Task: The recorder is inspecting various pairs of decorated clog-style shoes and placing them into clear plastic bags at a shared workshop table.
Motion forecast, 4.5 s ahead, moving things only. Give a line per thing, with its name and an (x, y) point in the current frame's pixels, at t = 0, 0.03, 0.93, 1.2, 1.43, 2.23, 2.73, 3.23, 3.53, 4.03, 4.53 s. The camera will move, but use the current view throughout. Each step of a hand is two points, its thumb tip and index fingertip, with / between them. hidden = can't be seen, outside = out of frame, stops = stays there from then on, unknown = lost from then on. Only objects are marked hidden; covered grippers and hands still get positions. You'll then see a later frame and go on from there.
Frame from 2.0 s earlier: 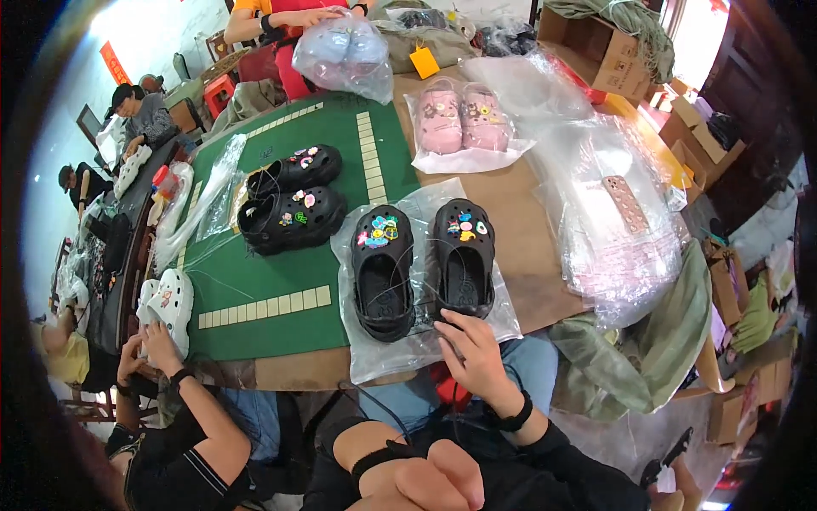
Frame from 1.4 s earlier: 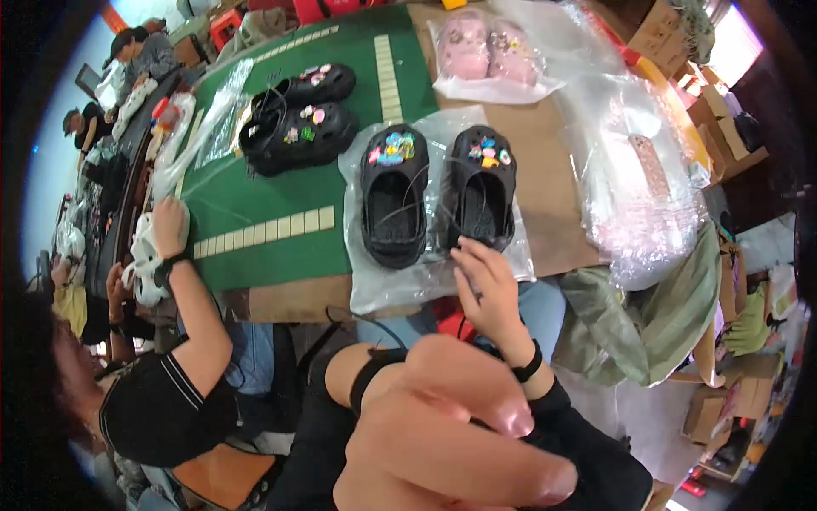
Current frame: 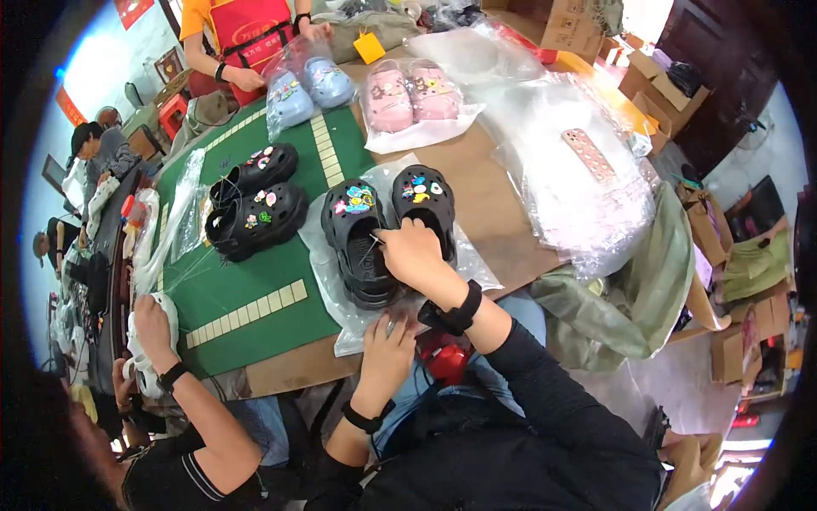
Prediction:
pair of black clogs with colorful charms: (387, 230) (388, 228) (500, 242) (477, 293) (459, 334) (455, 353) (463, 329) (457, 298) (457, 282) (448, 255) (433, 259)
frosted plastic zip bag: (393, 258) (393, 258) (405, 249) (385, 226) (404, 217) (409, 224) (417, 219) (430, 218) (432, 215) (416, 210) (411, 204)
left hand: (410, 345)/(413, 326) (410, 345)/(413, 326) (388, 345)/(391, 325) (387, 339)/(390, 318) (390, 330)/(394, 312) (363, 296)/(370, 284) (360, 307)/(363, 279) (383, 309)/(389, 283) (400, 317)/(403, 288) (446, 330)/(460, 308) (382, 312)/(369, 279)
right hand: (384, 248)/(380, 235) (387, 246)/(381, 233) (531, 269)/(519, 246) (515, 318)/(499, 288) (503, 343)/(486, 328) (495, 357)/(467, 340) (497, 339)/(474, 318) (472, 334)/(455, 306) (477, 324)/(466, 295) (471, 306)/(463, 279) (454, 294)/(445, 269)

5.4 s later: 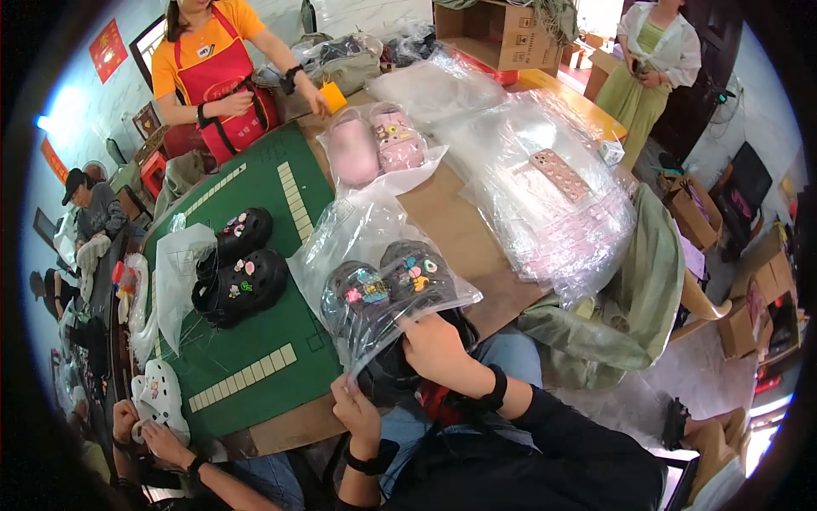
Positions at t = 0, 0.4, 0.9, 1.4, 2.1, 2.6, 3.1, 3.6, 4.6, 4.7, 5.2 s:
pair of black clogs with colorful charms: (396, 309) (392, 306) (396, 294) (399, 295) (394, 301) (385, 295) (382, 299) (374, 295) stops
frosted plastic zip bag: (377, 275) (375, 281) (371, 268) (370, 265) (369, 270) (369, 268) (381, 282) (384, 288) stops
left hand: (348, 384)/(343, 369) (344, 392)/(336, 378) (354, 383)/(353, 360) (359, 377)/(347, 351) (397, 387)/(348, 352) (371, 375)/(349, 363) (359, 380)/(344, 361) (362, 383)/(355, 374) (365, 378)/(361, 384) (365, 378)/(362, 385) (369, 387)/(364, 388)
right hand: (408, 337)/(397, 314) (403, 345)/(391, 317) (404, 337)/(389, 310) (395, 323)/(387, 297) (460, 347)/(456, 266) (444, 347)/(451, 292) (457, 322)/(471, 300) (487, 298)/(492, 289) (398, 388)/(399, 381) (399, 389)/(400, 381) (396, 387)/(391, 353)

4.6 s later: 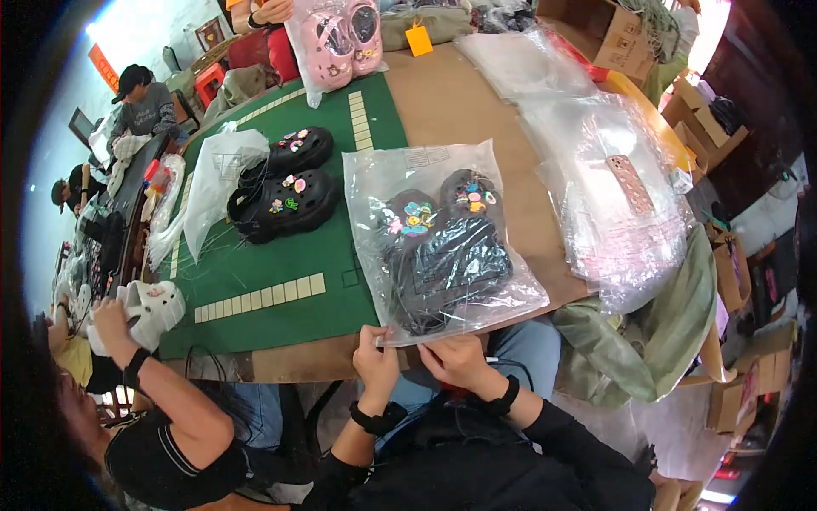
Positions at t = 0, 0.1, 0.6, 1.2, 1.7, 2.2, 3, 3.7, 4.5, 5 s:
frosted plastic zip bag: (438, 243) (438, 241) (443, 238) (420, 326) stops
left hand: (391, 328)/(384, 333) (390, 328)/(384, 334) (395, 339)/(388, 339) outside outside outside outside (332, 322)/(348, 299) (267, 256)/(272, 247) outside/(456, 504)
right hand: (423, 348)/(426, 341) (424, 348)/(427, 340) (418, 346)/(426, 309) (418, 344)/(427, 309) (418, 343)/(426, 308) (418, 343)/(425, 309) (419, 343)/(427, 311) (419, 343)/(427, 310) (433, 370)/(431, 348) (488, 491)/(464, 487)

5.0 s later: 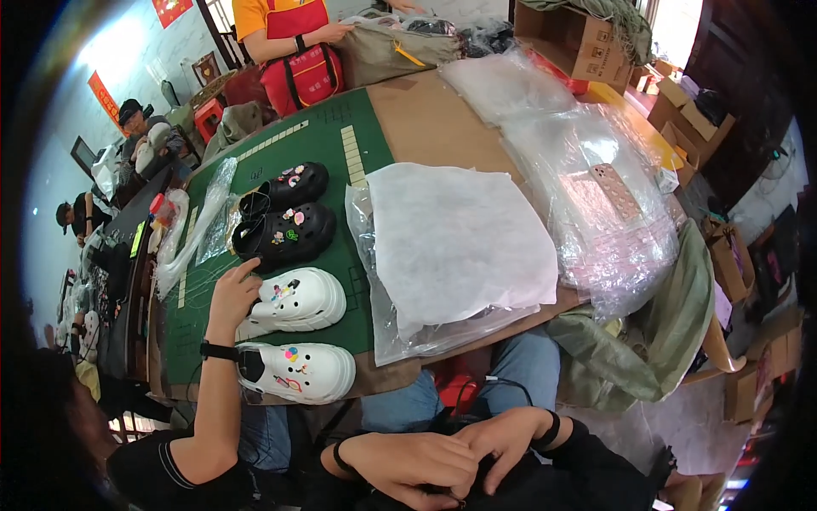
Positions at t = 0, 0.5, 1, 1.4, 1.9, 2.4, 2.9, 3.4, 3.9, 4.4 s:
frosted plastic zip bag: (412, 340) (412, 340) (412, 340) (412, 340) (412, 340) (412, 340) (412, 340) (427, 269) stops
white fabric pouch: (460, 244) (460, 244) (460, 244) (460, 244) (460, 244) (487, 206) (492, 198) stops
left hand: outside/(451, 505) outside outside outside (437, 451)/(436, 454) (416, 354)/(403, 323) (389, 343)/(383, 321) (387, 344)/(383, 334) (400, 348)/(394, 329) outside
right hand: (487, 495)/(464, 493) (476, 488)/(472, 489) (475, 491)/(471, 486) (472, 493)/(463, 488) (450, 416)/(438, 394) (478, 285)/(487, 248) (444, 339)/(444, 308) (447, 341)/(438, 327) outside outside

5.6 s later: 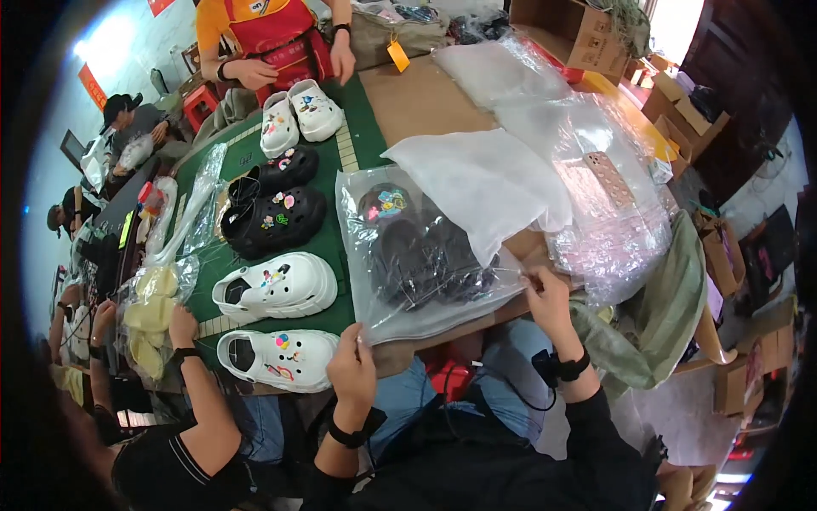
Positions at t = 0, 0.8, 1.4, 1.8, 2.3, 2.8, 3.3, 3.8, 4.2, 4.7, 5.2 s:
pair of black clogs with colorful charms: (421, 248) (469, 285) (477, 302) (475, 292) (682, 224) (704, 263) (676, 319) (622, 337) hidden hidden hidden
frosted plastic zip bag: (424, 258) (471, 302) (482, 328) (483, 329) (675, 246) (717, 264) (690, 311) (633, 328) (634, 322) (649, 298) (649, 298)
green woven sack: (638, 326) (638, 326) (638, 326) (638, 326) (638, 326) (638, 326) (622, 353) (629, 349) (632, 335) (623, 334) (627, 329)
left hand: (364, 343)/(361, 326) (401, 362)/(404, 341) (457, 395)/(463, 381) (444, 394)/(427, 352) (529, 326)/(533, 295) (563, 344)/(593, 314) (564, 355)/(574, 353) (569, 366)/(586, 368) (565, 408)/(572, 410) stops
right hand: (517, 290)/(528, 264) (495, 391)/(531, 262) (497, 351)/(493, 321) (524, 325)/(535, 316) (737, 284)/(736, 277) (743, 291)/(731, 307) (712, 320)/(711, 334) (656, 304)/(662, 305) (657, 305)/(659, 305) (641, 272)/(635, 276) (621, 232)/(639, 243)

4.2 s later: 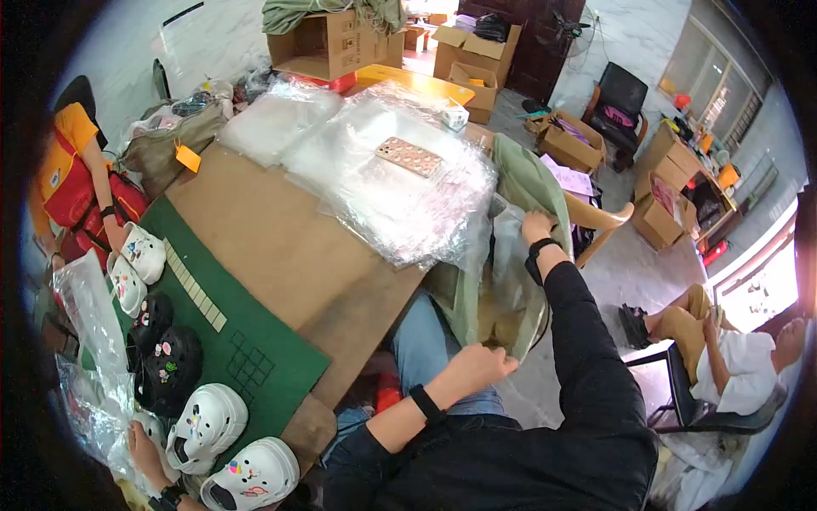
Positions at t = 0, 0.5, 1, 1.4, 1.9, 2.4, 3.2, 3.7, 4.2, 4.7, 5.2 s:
frosted plastic zip bag: (508, 255) (505, 231) stops
green woven sack: (500, 275) (493, 278) (495, 271) (488, 264) (492, 254) (496, 255) (495, 251) (498, 246) (499, 258) stops
clear glossy plastic bag: (100, 415) (100, 415) (100, 415) (100, 415) (100, 415) (100, 415) (100, 415) (100, 415) (100, 415) (189, 339) (189, 343)
left hand: (497, 366)/(504, 363) (497, 372)/(505, 367) (496, 370)/(505, 364) (492, 370)/(505, 362) (492, 370)/(502, 362) (493, 370)/(500, 361) (493, 369)/(498, 362) (487, 371)/(493, 362) (410, 370)/(406, 344) (323, 382)/(288, 366) (343, 381)/(317, 360)
right hand: (525, 225)/(527, 223) (491, 210)/(489, 215) (447, 192)/(473, 189) (453, 198)/(475, 179) (460, 206)/(454, 200) (442, 214)/(457, 202) (441, 184)/(442, 192) (438, 189)/(441, 191) (432, 200)/(468, 179) (326, 362)/(293, 331) (310, 316)/(305, 296)

